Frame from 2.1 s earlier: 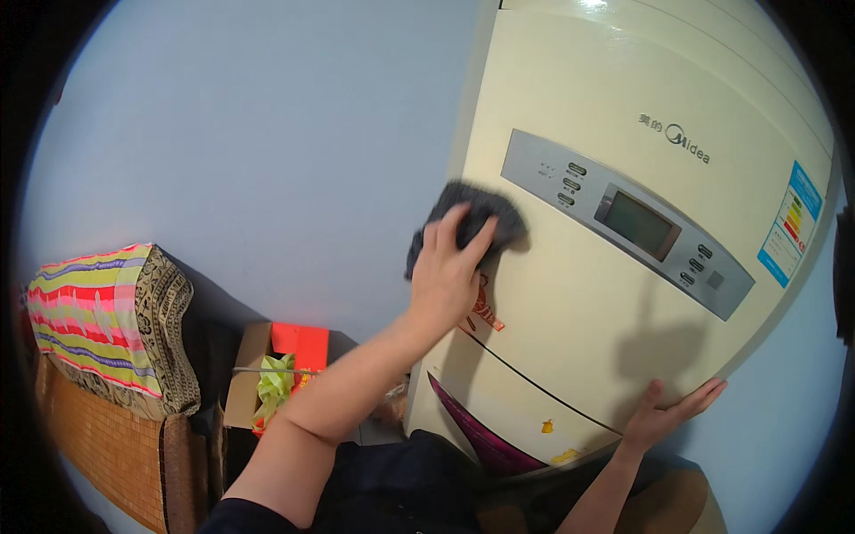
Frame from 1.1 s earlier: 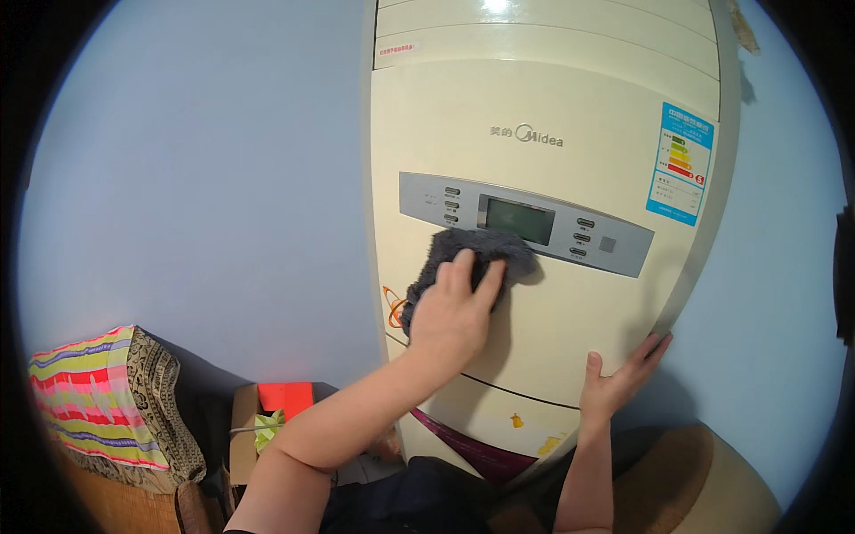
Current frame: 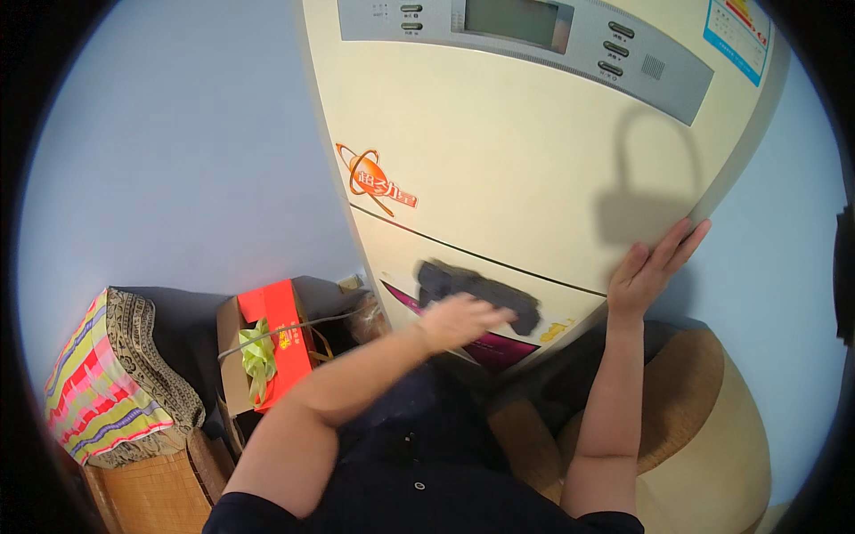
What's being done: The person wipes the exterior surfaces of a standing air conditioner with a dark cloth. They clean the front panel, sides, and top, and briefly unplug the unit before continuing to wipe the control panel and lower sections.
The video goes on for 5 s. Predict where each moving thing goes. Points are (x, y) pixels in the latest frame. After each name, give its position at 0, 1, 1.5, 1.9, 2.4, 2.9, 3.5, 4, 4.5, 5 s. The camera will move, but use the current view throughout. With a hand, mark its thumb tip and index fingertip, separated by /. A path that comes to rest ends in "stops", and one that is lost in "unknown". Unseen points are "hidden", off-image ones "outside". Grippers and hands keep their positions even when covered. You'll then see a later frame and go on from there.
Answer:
dark grey cloth: (478, 294) (378, 284) (408, 289) (391, 308) (359, 219) (338, 106) (373, 87) (402, 202) (415, 141) outside
left hand: (481, 325)/(511, 315) (389, 289)/(368, 268) (422, 299)/(398, 277) (399, 308)/(382, 293) (371, 238)/(365, 224) (334, 128)/(344, 117) (373, 103)/(387, 90) (407, 193)/(418, 204) (422, 128)/(432, 135) outside
right hand: (644, 242)/(685, 216) (654, 242)/(694, 223) (664, 248)/(703, 231) (666, 240)/(717, 236) (504, 104)/(548, 39) (501, 139)/(511, 70) outside unknown

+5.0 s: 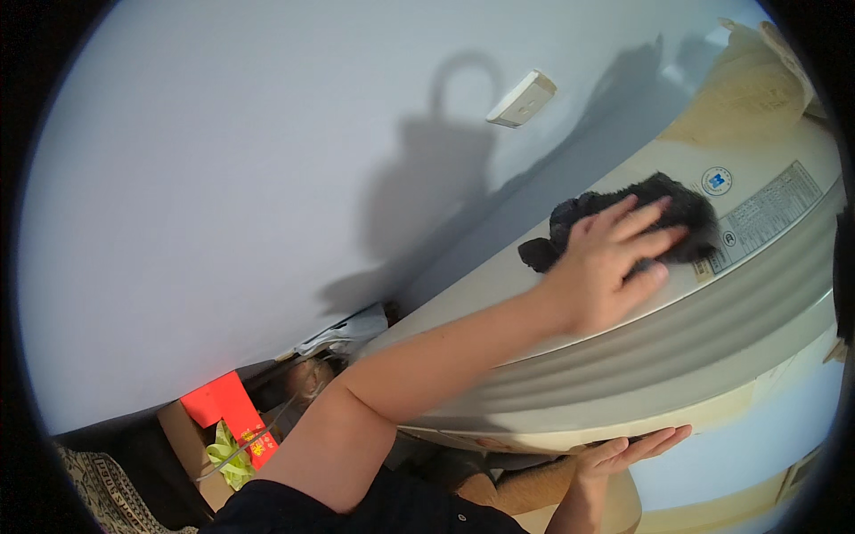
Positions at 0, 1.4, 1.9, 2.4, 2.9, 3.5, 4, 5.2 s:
dark grey cloth: (631, 224) (579, 227) (455, 340) (465, 358) (463, 360) (465, 359) (466, 397) (392, 375)
left hand: (645, 278)/(654, 232) (575, 261)/(554, 230) (466, 372)/(456, 335) (483, 396)/(470, 350) (476, 404)/(463, 352) (473, 391)/(462, 344) (476, 411)/(476, 370) (404, 398)/(399, 373)

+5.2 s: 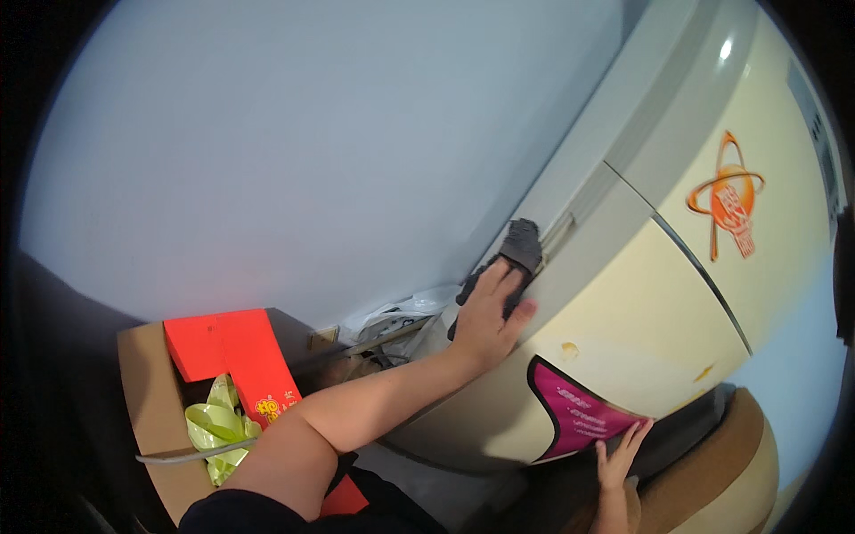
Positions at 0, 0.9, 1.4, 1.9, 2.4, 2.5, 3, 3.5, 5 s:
dark grey cloth: (508, 262) (427, 322) (509, 222) (418, 345) (504, 278) (472, 313) (519, 289) (458, 408) (716, 306)
left hand: (530, 299)/(517, 264) (440, 317)/(444, 322) (502, 251)/(504, 236) (429, 341)/(432, 343) (510, 322)/(513, 285) (487, 347)/(486, 321) (537, 345)/(554, 339) (451, 419)/(477, 424) (708, 338)/(728, 336)
right hand: (602, 437)/(642, 416) (598, 438)/(638, 422) (599, 438)/(641, 422) (599, 439)/(639, 422) (591, 435)/(630, 420) (593, 435)/(632, 421) (588, 435)/(627, 420) (585, 433)/(623, 415) (581, 431)/(616, 411)

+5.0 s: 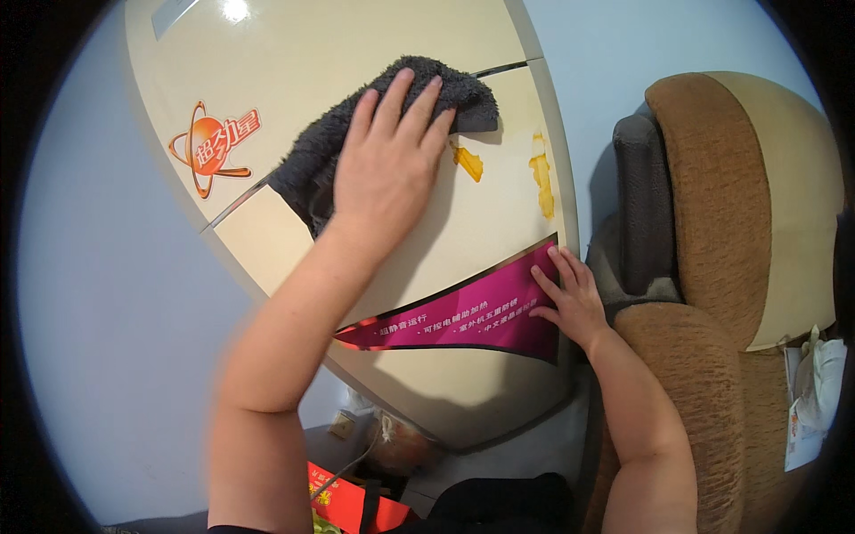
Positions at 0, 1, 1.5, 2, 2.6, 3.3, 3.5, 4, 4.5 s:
dark grey cloth: (377, 133) (494, 192) (276, 167) (303, 168) (263, 208) (290, 225) (314, 228) (290, 259) (256, 314)
left hand: (430, 147)/(446, 114) (530, 219)/(546, 196) (310, 184)/(318, 154) (340, 189)/(342, 166) (279, 223)/(279, 211) (315, 240)/(311, 237) (330, 249)/(342, 238) (304, 293)/(337, 273) (245, 347)/(253, 312)
right hand: (537, 312)/(533, 269) (536, 310)/(539, 260) (534, 311)/(534, 261) (631, 341)/(636, 314) (614, 378)/(612, 342) (619, 367)/(617, 344) (611, 367)/(614, 342) outside outside/(566, 509)

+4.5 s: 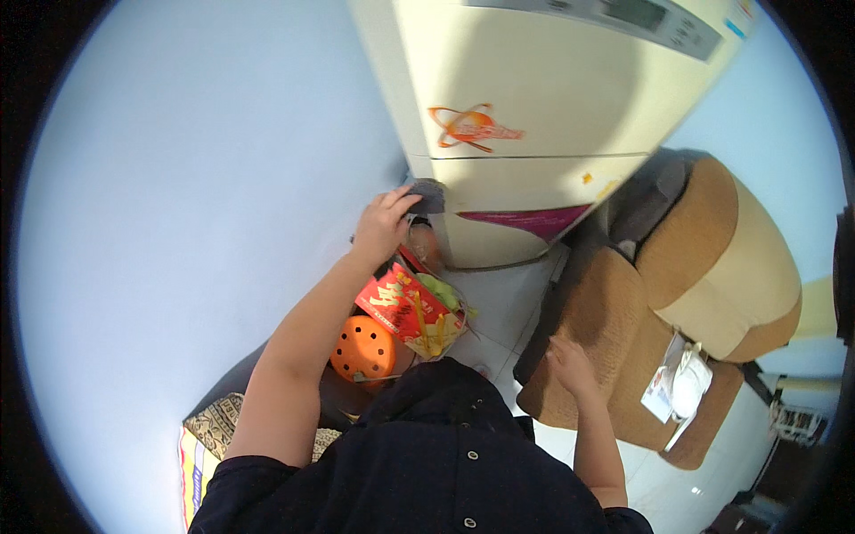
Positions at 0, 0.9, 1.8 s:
dark grey cloth: (417, 199) (423, 269) (474, 270)
left hand: (402, 221)/(417, 198) (419, 270)/(413, 266) (384, 323)/(386, 325)
right hand: (548, 357)/(553, 339) (432, 294)/(436, 274) (476, 274)/(469, 267)

